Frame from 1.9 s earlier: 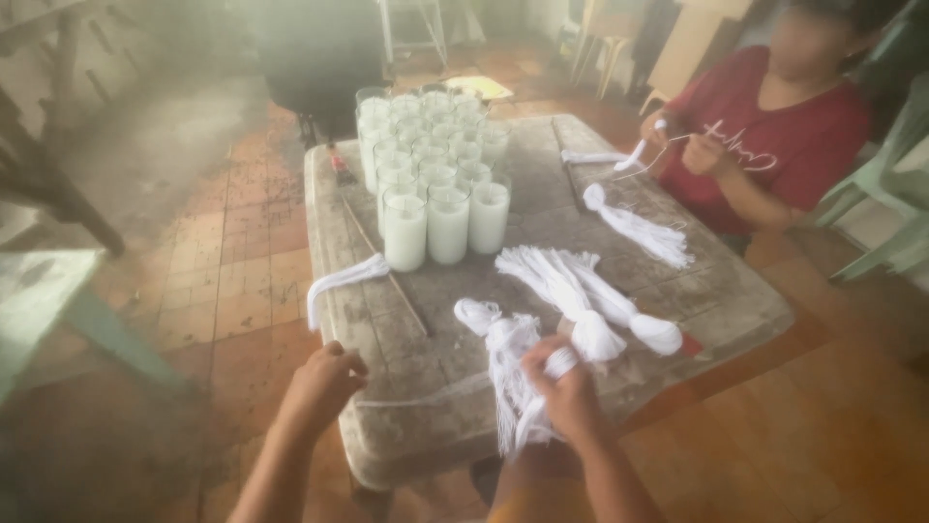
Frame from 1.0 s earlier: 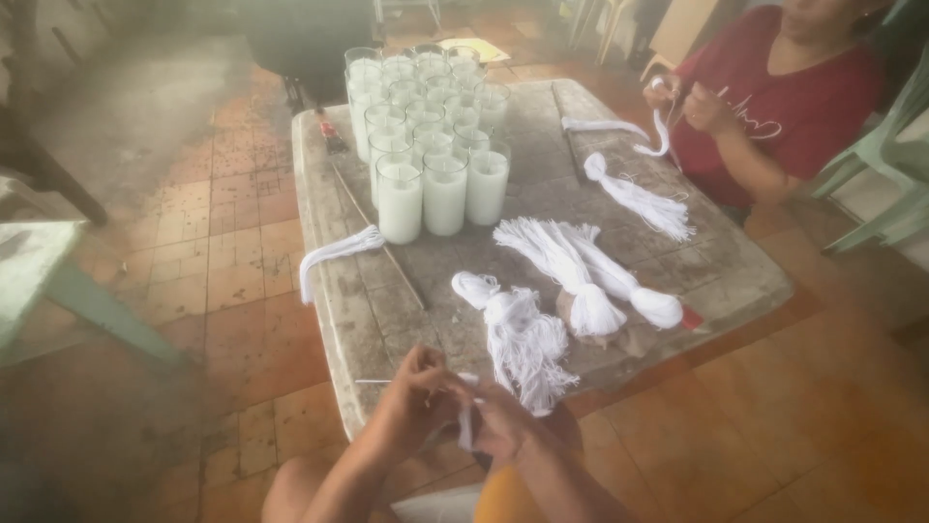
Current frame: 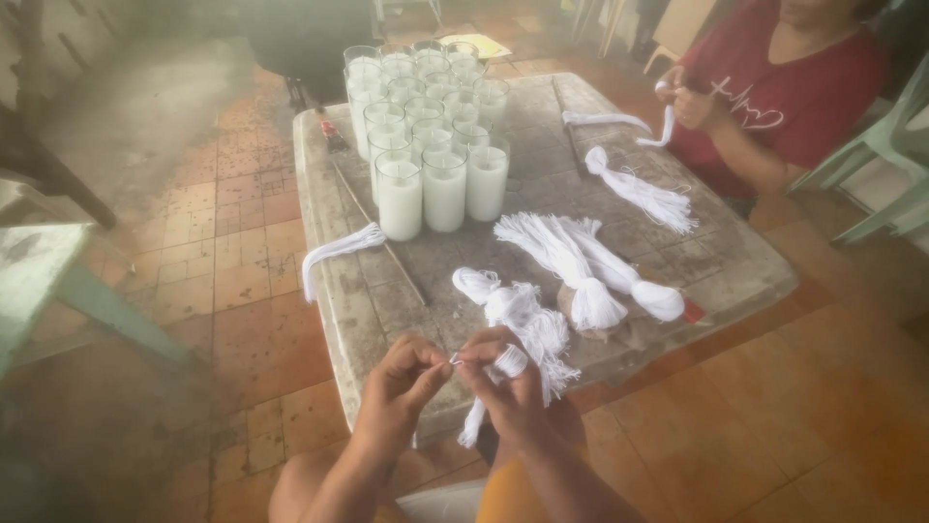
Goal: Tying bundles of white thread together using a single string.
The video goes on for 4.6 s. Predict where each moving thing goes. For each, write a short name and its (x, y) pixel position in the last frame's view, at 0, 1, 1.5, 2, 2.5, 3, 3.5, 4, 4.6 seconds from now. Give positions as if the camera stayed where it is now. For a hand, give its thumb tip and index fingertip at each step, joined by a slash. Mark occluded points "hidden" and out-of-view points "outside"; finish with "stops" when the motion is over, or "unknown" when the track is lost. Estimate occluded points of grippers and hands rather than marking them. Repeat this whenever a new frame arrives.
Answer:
knotted white thread bundle: (523, 317) (523, 317) (508, 322) (505, 339) (505, 337) (505, 336) (506, 335) (527, 325) (527, 321)
looped bunch of white strings: (501, 370) (503, 371) (519, 271) (485, 320) (485, 327) (486, 326) (488, 321) (557, 275) (505, 327)
single white string: hidden hidden hidden hidden hidden hidden (428, 335) (378, 301) (419, 362)
left hand: (448, 365)/(449, 372) (478, 407)/(487, 406) (456, 365)/(450, 347) (426, 331)/(432, 327) (432, 330)/(432, 330) (428, 335)/(429, 341) (411, 336)/(409, 343) (246, 320)/(248, 338) (424, 333)/(433, 326)
right hand: (464, 364)/(461, 364) (473, 370)/(522, 286) (490, 278)/(496, 258) (460, 328)/(456, 315) (455, 332)/(454, 323) (454, 328)/(455, 321) (459, 325)/(458, 312) (521, 299)/(536, 260) (474, 325)/(475, 333)

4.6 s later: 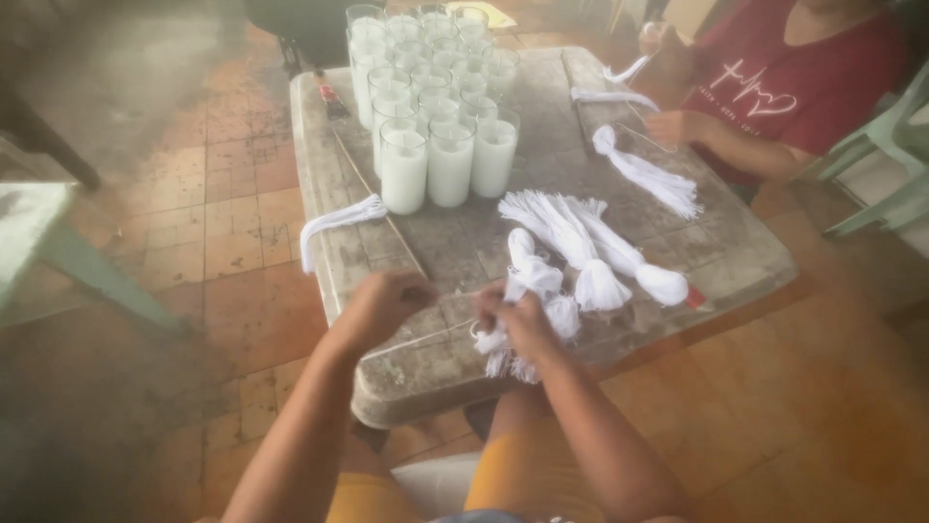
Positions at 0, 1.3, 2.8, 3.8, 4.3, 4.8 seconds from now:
looped bunch of white strings: (508, 302) (537, 291) (491, 332) (483, 329) (496, 327) (477, 341)
single white string: (421, 334) (425, 323) (428, 332) (440, 323) (441, 324) (452, 326)
left hand: (428, 305)/(436, 298) (356, 334)/(354, 328) (458, 333)/(454, 318) (429, 327)/(429, 330) (436, 325)/(435, 332) (448, 327)/(447, 331)
right hand: (477, 299)/(478, 307) (502, 291)/(503, 296) (446, 330)/(444, 330) (445, 329)/(442, 334) (452, 323)/(451, 325) (477, 313)/(475, 326)

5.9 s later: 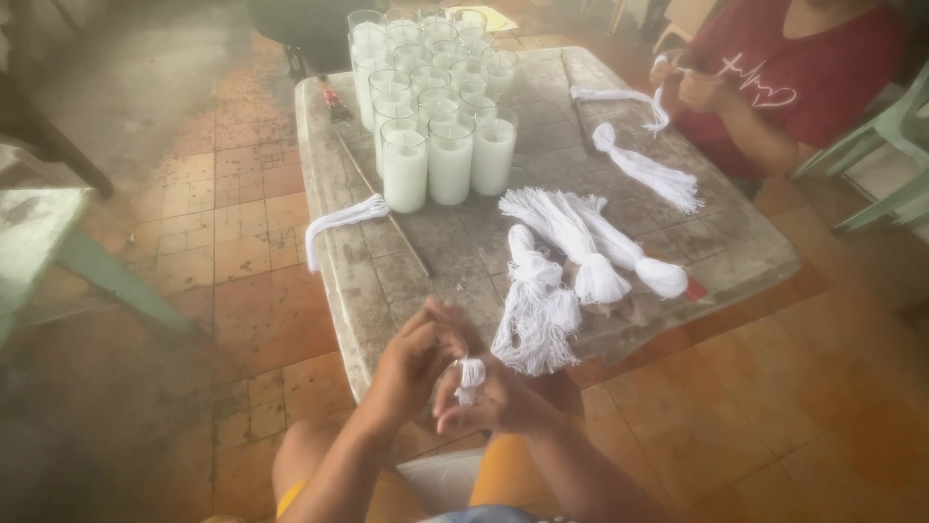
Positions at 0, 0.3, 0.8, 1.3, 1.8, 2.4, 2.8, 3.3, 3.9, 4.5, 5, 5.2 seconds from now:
knotted white thread bundle: (536, 298) (536, 298) (540, 299) (501, 305) (503, 302) (501, 304) (517, 298) (536, 289) stops
looped bunch of white strings: (470, 378) (501, 344) (568, 247) (484, 302) (494, 306) (491, 308) (530, 275) (459, 326) (483, 337) (552, 306) (546, 328) (545, 334)
single white string: hidden hidden hidden hidden hidden (411, 305) (405, 292) (411, 332) (420, 384) (445, 307) (445, 374) (440, 377)
left hand: (469, 349)/(466, 353) (486, 379)/(492, 387) (440, 325)/(445, 321) (404, 305)/(409, 301) (404, 304)/(409, 305) (412, 310)/(411, 319) (335, 315)/(337, 323) (425, 344)/(439, 343) (417, 337)/(428, 337) (376, 317)/(373, 310) (405, 332)/(405, 329) (409, 368)/(409, 364)
right hand: (460, 362)/(468, 319) (485, 331)/(484, 266) (528, 253)/(546, 239) (454, 308)/(453, 274) (456, 308)/(462, 275) (455, 310)/(458, 282) (509, 282)/(512, 246) (424, 352)/(416, 304) (442, 347)/(440, 347) (526, 287)/(524, 298) stops

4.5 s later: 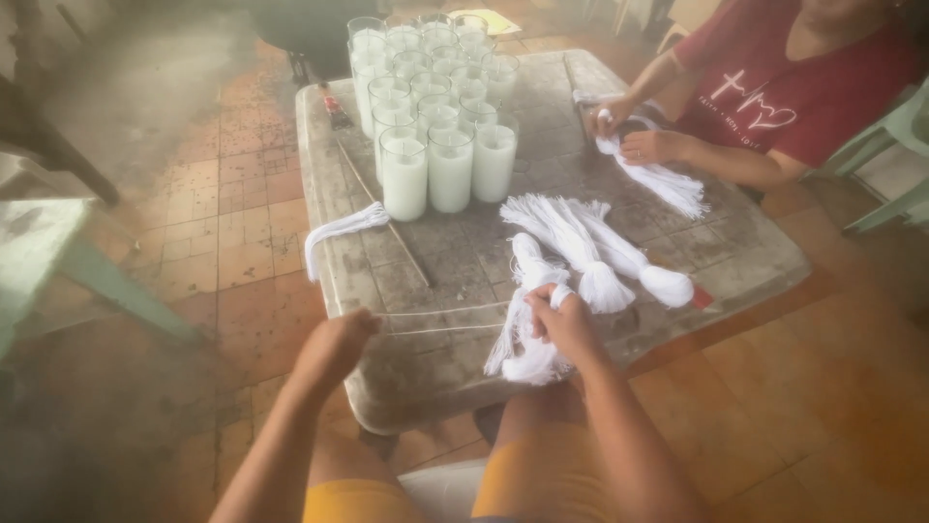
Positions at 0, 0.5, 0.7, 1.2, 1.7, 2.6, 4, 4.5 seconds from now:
looped bunch of white strings: (552, 317) (546, 339) (545, 345) (486, 345) (549, 280) (554, 288) (520, 336) (492, 377)
single white string: (443, 320) (444, 387) (439, 391) (439, 391) (455, 306) (446, 317) (427, 344) (408, 361)
left hand: (373, 331)/(371, 323) (402, 346)/(403, 343) (406, 383)/(407, 379) (435, 374)/(425, 332) (395, 336)/(386, 337) (378, 332)/(375, 332) (400, 314)/(405, 306) (436, 371)/(431, 377)
right hand: (525, 299)/(524, 309) (532, 301)/(528, 310) (532, 302)/(529, 311) (459, 355)/(461, 355) (520, 281)/(521, 283) (524, 285)/(522, 287) (472, 328)/(479, 322) (440, 373)/(443, 345)

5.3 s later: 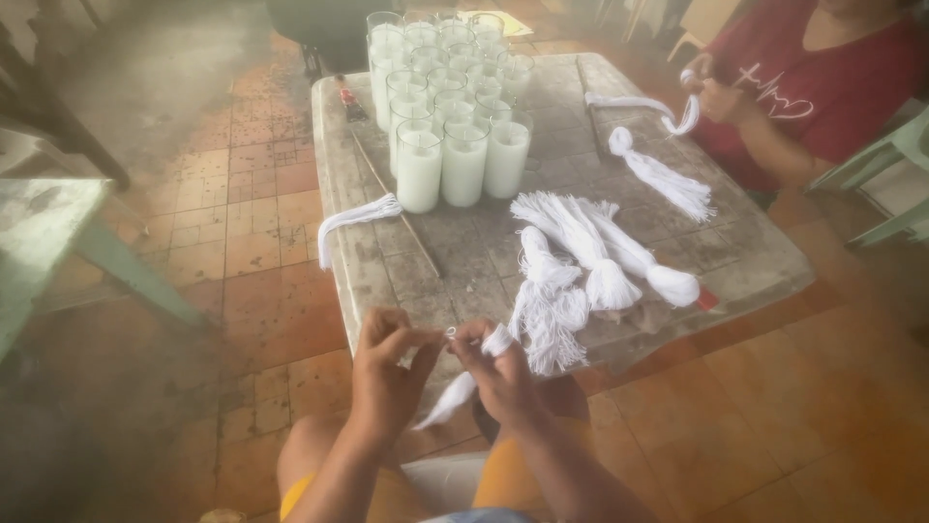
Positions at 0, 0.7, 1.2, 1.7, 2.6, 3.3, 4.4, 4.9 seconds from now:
knotted white thread bundle: (547, 298) (547, 298) (547, 298) (547, 298) (491, 308) (501, 308) (549, 282) (549, 282)
looped bunch of white strings: (479, 363) (491, 365) (469, 380) (529, 336) (488, 312) (495, 314) (501, 309) (521, 315)
left hand: (441, 341)/(438, 340) (451, 352)/(450, 357) (450, 349)/(450, 349) (463, 384)/(461, 388) (426, 322)/(434, 317) (408, 307)/(407, 312) (413, 297)/(420, 294) (400, 303)/(402, 302)
right hand: (455, 345)/(453, 354) (466, 347)/(460, 348) (456, 383)/(458, 364) (590, 272)/(561, 247) (453, 320)/(462, 283) (467, 315)/(464, 287) (470, 297)/(473, 300) (507, 288)/(508, 288)

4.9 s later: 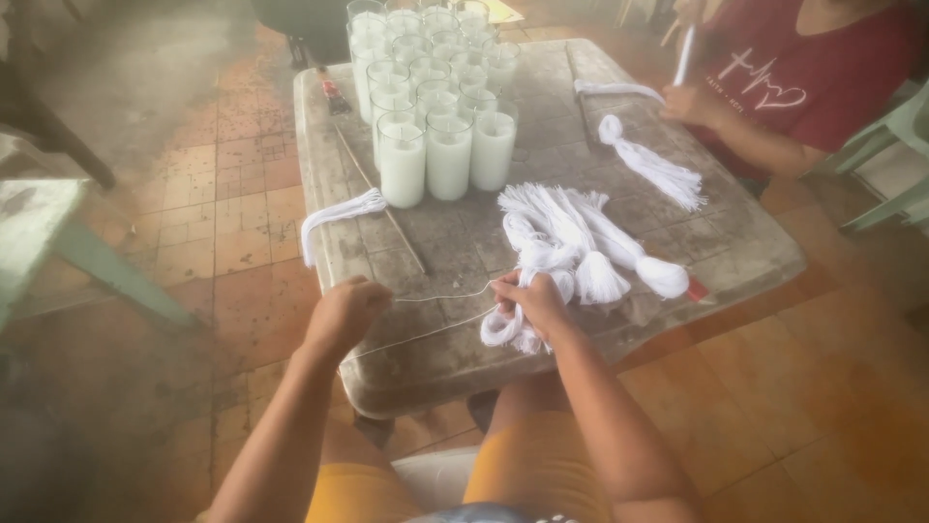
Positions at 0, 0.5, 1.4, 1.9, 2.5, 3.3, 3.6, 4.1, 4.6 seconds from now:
looped bunch of white strings: (508, 312) (521, 311) (521, 312) (524, 313) (565, 296) (496, 344) (497, 348) (451, 400) (485, 363)
single white string: (438, 302) (453, 301) (441, 316) (441, 317) (436, 321) (438, 350) (435, 356) (399, 355) (447, 349)
left hand: (383, 303)/(386, 301) (397, 303)/(393, 307) (379, 345)/(369, 343) (372, 349)/(364, 344) (364, 347)/(364, 325) (444, 353)/(448, 355) (439, 358)/(435, 364) (448, 377)/(452, 387) (437, 351)/(435, 349)
right hand: (493, 285)/(494, 285) (519, 267)/(525, 275) (529, 257)/(529, 259) (532, 259)/(530, 260) (545, 278)/(561, 250) (442, 352)/(449, 319) (445, 356)/(448, 323) (429, 369)/(418, 366) (453, 353)/(452, 358)

